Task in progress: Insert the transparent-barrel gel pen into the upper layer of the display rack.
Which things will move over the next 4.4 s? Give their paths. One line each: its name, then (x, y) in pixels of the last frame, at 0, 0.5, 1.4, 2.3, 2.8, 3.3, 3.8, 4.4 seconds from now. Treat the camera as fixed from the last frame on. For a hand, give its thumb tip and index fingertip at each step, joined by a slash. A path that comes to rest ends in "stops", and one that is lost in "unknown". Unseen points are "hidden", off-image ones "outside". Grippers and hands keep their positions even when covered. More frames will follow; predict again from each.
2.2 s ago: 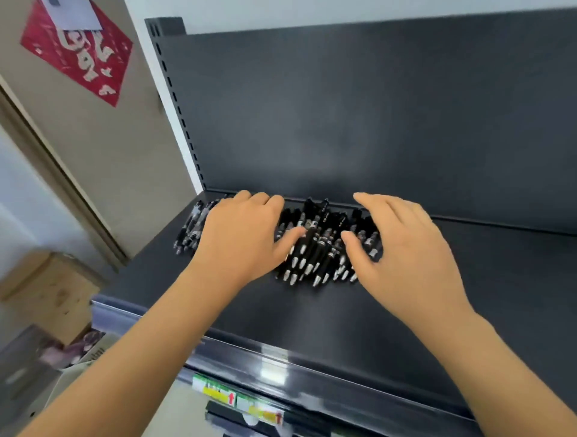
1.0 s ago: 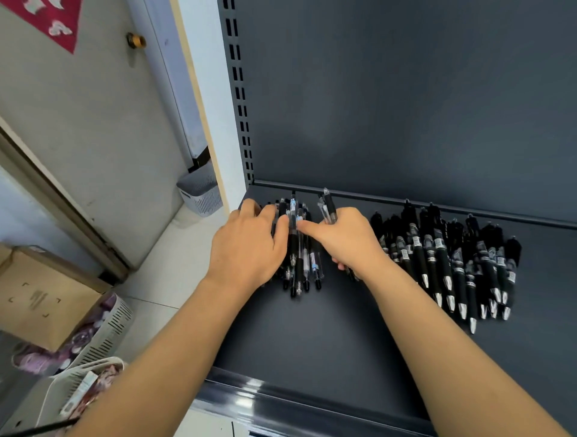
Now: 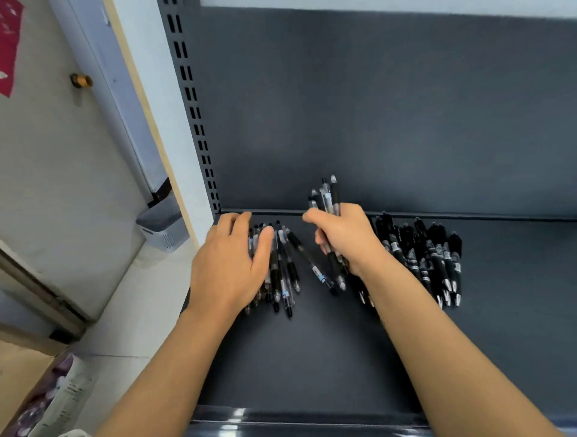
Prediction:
clear gel pen with black grip: (317, 225) outside outside hidden hidden hidden hidden hidden
clear gel pen with black grip: hidden outside outside outside outside (318, 252) hidden hidden
clear gel pen with black grip: (331, 230) outside outside outside outside (417, 279) (517, 232) outside
clear gel pen with black grip: (338, 223) outside outside outside outside (428, 274) (532, 240) outside
left hand: (268, 226)/(250, 208) outside outside outside outside (312, 245)/(303, 260) (520, 206)/(493, 211) outside
right hand: (304, 213)/(316, 227) outside outside outside outside (394, 248)/(383, 257) (518, 209)/(477, 205) outside

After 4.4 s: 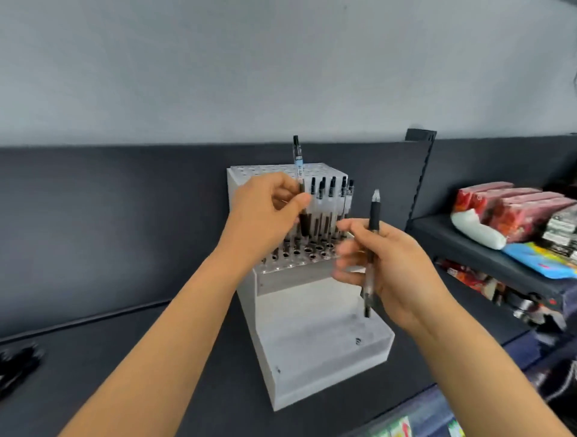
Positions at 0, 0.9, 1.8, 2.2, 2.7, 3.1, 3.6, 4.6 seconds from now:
clear gel pen with black grip: (300, 187) (306, 211) (306, 213) (303, 211) (309, 211) hidden hidden hidden
clear gel pen with black grip: (371, 253) (372, 242) (352, 246) (351, 254) (354, 260) (308, 202) (304, 196) (292, 212)
left hand: (310, 194)/(307, 195) (308, 223)/(294, 234) (305, 227)/(296, 234) (302, 224)/(290, 238) (314, 239)/(307, 236) (322, 193)/(317, 197) (310, 206)/(302, 202) (295, 226)/(287, 234)
right hand: (349, 223)/(333, 224) (366, 218)/(352, 215) (345, 218)/(344, 227) (346, 226)/(341, 232) (352, 226)/(342, 238) (329, 219)/(336, 229) (297, 225)/(299, 218) (294, 294)/(316, 235)

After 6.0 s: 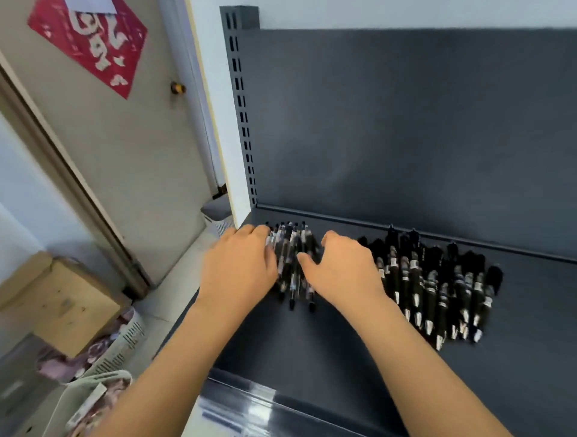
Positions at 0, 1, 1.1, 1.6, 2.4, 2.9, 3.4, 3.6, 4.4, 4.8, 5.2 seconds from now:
clear gel pen with black grip: hidden (307, 267) (310, 269) (478, 211) outside outside outside outside hidden hidden hidden
clear gel pen with black grip: hidden (314, 272) (318, 279) (452, 258) hidden hidden outside hidden outside outside outside
clear gel pen with black grip: hidden (317, 272) (321, 279) (496, 256) hidden hidden hidden hidden hidden hidden hidden
left hand: (268, 238)/(265, 231) (284, 234)/(283, 226) (286, 232)/(287, 226) (505, 180)/(471, 187) outside outside outside outside outside outside outside
right hand: (300, 248)/(321, 247) (293, 264)/(316, 266) (299, 270)/(318, 272) (463, 212)/(434, 228) unknown

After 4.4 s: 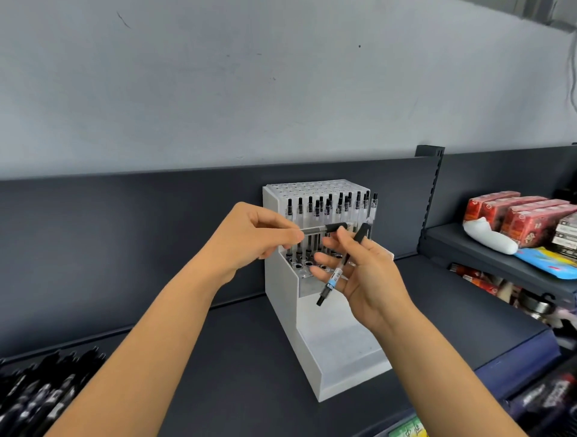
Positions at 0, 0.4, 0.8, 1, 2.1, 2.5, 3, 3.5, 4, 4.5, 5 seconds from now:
clear gel pen with black grip: (307, 232) (294, 209) (296, 219) (305, 229) hidden hidden hidden hidden hidden hidden hidden
clear gel pen with black grip: (343, 264) (328, 276) (374, 279) (372, 276) (291, 218) (290, 225) (291, 229) (291, 228) (291, 228) hidden hidden
left hand: (302, 234)/(303, 237) (299, 218)/(300, 215) (300, 225)/(295, 231) (307, 240)/(303, 241) (297, 215)/(295, 215) (290, 222)/(288, 229) (303, 237)/(293, 242) (301, 234)/(287, 248) (281, 271)/(247, 264) outside outside
right hand: (336, 228)/(326, 232) (318, 242)/(310, 242) (375, 240)/(353, 247) (373, 250)/(351, 244) (334, 248)/(319, 248) (340, 259)/(333, 262) (337, 263)/(329, 264) (326, 280)/(339, 240) (307, 301)/(315, 262) outside outside

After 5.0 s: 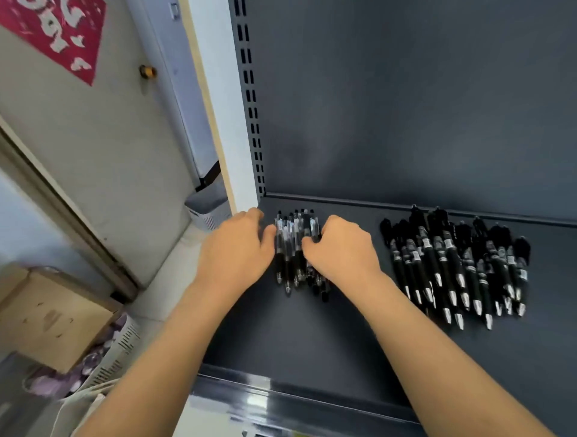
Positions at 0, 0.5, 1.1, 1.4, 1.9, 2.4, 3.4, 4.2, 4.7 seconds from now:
clear gel pen with black grip: hidden (328, 250) (375, 235) outside hidden hidden outside outside outside
clear gel pen with black grip: hidden (333, 248) (383, 234) outside hidden hidden outside outside hidden
clear gel pen with black grip: hidden (337, 251) (388, 213) outside hidden hidden outside hidden hidden
left hand: (272, 220)/(262, 213) (283, 195)/(274, 181) (317, 145)/(298, 135) outside unknown
right hand: (306, 236)/(324, 243) (317, 240)/(333, 248) (372, 194)/(368, 215) outside unknown

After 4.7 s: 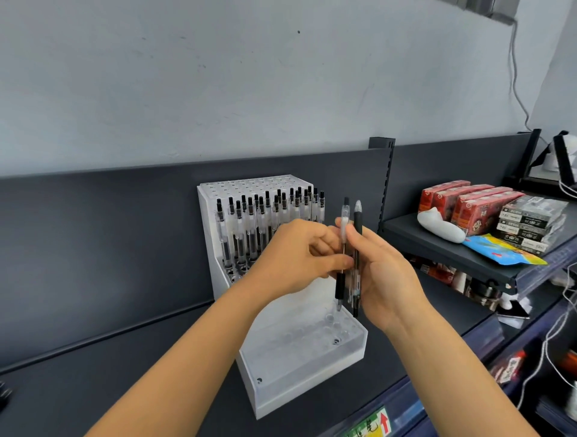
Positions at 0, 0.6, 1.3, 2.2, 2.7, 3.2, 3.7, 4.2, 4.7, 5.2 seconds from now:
clear gel pen with black grip: (343, 254) (309, 218) hidden hidden hidden hidden hidden hidden hidden hidden
clear gel pen with black grip: (357, 259) (387, 271) (345, 265) (300, 225) hidden hidden hidden hidden hidden hidden
left hand: (351, 263)/(341, 257) (312, 228)/(300, 235) (344, 260)/(351, 253) (305, 231)/(290, 246) (320, 248)/(291, 256) outside outside outside outside outside
right hand: (345, 224)/(330, 222) (390, 245)/(372, 235) (342, 252)/(324, 261) (310, 289)/(327, 247) (324, 297)/(331, 258) outside/(14, 421) outside outside outside outside

